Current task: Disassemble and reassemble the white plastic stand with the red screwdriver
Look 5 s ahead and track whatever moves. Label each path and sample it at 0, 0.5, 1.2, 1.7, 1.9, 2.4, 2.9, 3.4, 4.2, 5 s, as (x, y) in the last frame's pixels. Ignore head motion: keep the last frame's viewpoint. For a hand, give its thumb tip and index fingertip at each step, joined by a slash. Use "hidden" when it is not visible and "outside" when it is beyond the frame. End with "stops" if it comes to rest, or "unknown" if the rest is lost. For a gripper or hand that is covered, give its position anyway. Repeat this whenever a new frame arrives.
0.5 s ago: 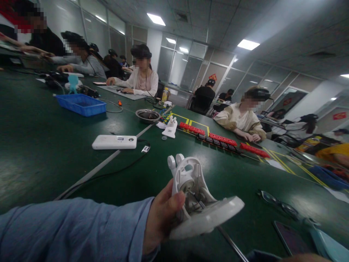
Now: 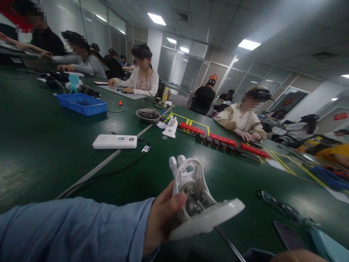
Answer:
white plastic clip stand base: (200, 205) (193, 212) (191, 216) (192, 192) (190, 214) (185, 211) (184, 208) (183, 202) (196, 161) (196, 169)
red and black screwdriver: hidden (241, 227) (259, 179) (267, 156) (207, 168) (198, 171) (200, 176) stops
white plastic forked hinge piece: (177, 164) (181, 179) (186, 169) (189, 163) (193, 179) (191, 185) (206, 171) hidden hidden hidden
left hand: (184, 192)/(197, 176) (190, 184)/(212, 208) (187, 181)/(211, 213) (189, 186)/(197, 188) (187, 207)/(196, 187) (178, 204)/(196, 186) (176, 204)/(194, 187) (180, 203)/(188, 165) (182, 157)/(195, 160) unknown

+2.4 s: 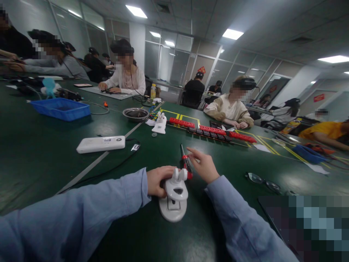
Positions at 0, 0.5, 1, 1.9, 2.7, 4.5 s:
white plastic clip stand base: (174, 199) (174, 197) (172, 191) (182, 152) (181, 160) (167, 197)
white plastic forked hinge piece: (179, 175) (190, 160) hidden hidden hidden (172, 175)
left hand: (167, 194)/(184, 176) (166, 194)/(183, 177) (170, 193)/(176, 158) (169, 151)/(183, 152) unknown
right hand: (189, 156)/(183, 149) (186, 143)/(186, 161) (194, 148)/(193, 152) (197, 143)/(200, 139) (194, 145)/(194, 143) (184, 155)/(168, 147)

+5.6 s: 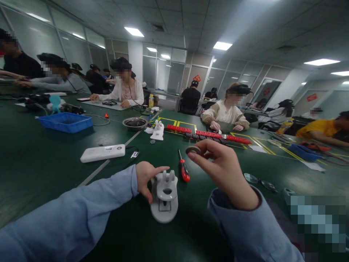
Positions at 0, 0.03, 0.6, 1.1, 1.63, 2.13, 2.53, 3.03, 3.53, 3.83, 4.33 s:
white plastic clip stand base: (165, 199) (165, 198) (164, 174) (162, 177) (162, 180) (167, 188) (172, 191) stops
red and black screwdriver: (183, 165) (183, 165) (183, 165) (183, 165) (183, 165) (183, 165) (183, 160) (255, 117) (287, 154) (292, 159) (261, 146)
white plastic forked hinge piece: (168, 177) (168, 176) (166, 154) (165, 155) (166, 156) hidden hidden hidden hidden hidden hidden
round metal washer: (193, 151) (194, 150) (167, 169) (165, 170) (165, 170) hidden hidden hidden hidden hidden hidden
left hand: (158, 195)/(167, 169) (157, 196)/(167, 172) (159, 170)/(156, 179) (162, 173)/(158, 178) (160, 173)/(155, 179) (162, 171)/(156, 180) (152, 166)/(153, 159) (181, 128)/(180, 133) (189, 161)/(198, 160) (188, 160)/(197, 159) (185, 154)/(190, 151)
right hand: (188, 154)/(191, 155) (190, 153)/(193, 154) (171, 172)/(170, 174) (169, 172)/(171, 160) (170, 172)/(170, 168) (174, 170)/(175, 168) (183, 165)/(182, 156) (264, 120)/(250, 115) (328, 137)/(295, 145) (323, 145)/(319, 147) (278, 132)/(261, 138)

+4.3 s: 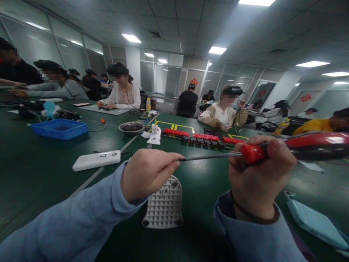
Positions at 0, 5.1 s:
white plastic clip stand base: (164, 205) (175, 181)
red and black screwdriver: (254, 154) (215, 143)
left hand: (178, 163)/(184, 158) (172, 181)/(179, 172)
right hand: (271, 139)/(254, 145) (204, 141)/(207, 138)

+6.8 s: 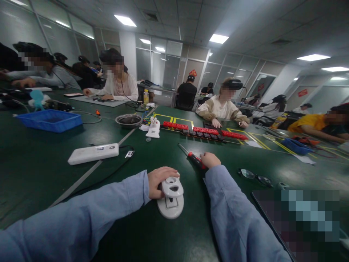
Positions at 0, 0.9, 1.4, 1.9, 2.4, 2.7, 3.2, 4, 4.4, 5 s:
white plastic clip stand base: (171, 197) (165, 181) (175, 149) (177, 147) (172, 188) (170, 193) (171, 194) (173, 198) stops
white plastic forked hinge piece: hidden (215, 165) (215, 165) (215, 165) (215, 165) (212, 159) (206, 149) (177, 178) stops
round metal washer: hidden hidden hidden hidden (148, 163) hidden hidden hidden (145, 160) (187, 152)
left hand: (166, 194)/(179, 176) (165, 181)/(164, 147) (156, 156)/(169, 154) (167, 152)/(171, 151) (152, 156)/(153, 154) (162, 168)/(163, 166) (164, 186)/(172, 173) (166, 191)/(172, 178) (144, 138)/(158, 147) (164, 140)/(166, 153)

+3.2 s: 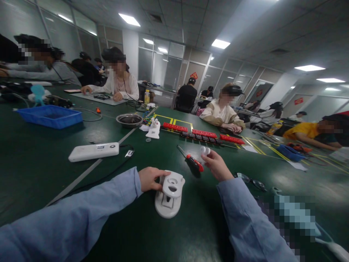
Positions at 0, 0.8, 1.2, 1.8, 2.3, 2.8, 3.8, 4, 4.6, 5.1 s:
white plastic clip stand base: (170, 194) (172, 198) (174, 199) (174, 199) (170, 182) (171, 177) (172, 191) stops
red and black screwdriver: (190, 159) (190, 159) (190, 159) (190, 159) (190, 159) (190, 159) (190, 159) (189, 158) (206, 143) (251, 147)
white plastic forked hinge piece: (205, 152) (177, 179) (180, 180) (180, 180) (173, 157) (169, 155) hidden hidden hidden hidden
round metal washer: hidden hidden (146, 160) (189, 155) (189, 161) (170, 169) hidden hidden hidden hidden
left hand: (163, 186)/(171, 174) (165, 191)/(171, 178) (146, 138)/(159, 148) (166, 142)/(168, 155) (169, 172)/(164, 178) (170, 174)/(163, 177) (172, 179)/(161, 187) (161, 161)/(161, 169) (156, 159)/(162, 157) (170, 158)/(167, 147)
right hand: (199, 156)/(200, 152) (174, 174)/(171, 167) (183, 158)/(175, 152) (193, 154)/(190, 159) (192, 161)/(189, 158) (177, 170)/(175, 172) (175, 179)/(176, 177) (188, 157)/(187, 157) (206, 143)/(203, 137) (273, 136)/(253, 138)

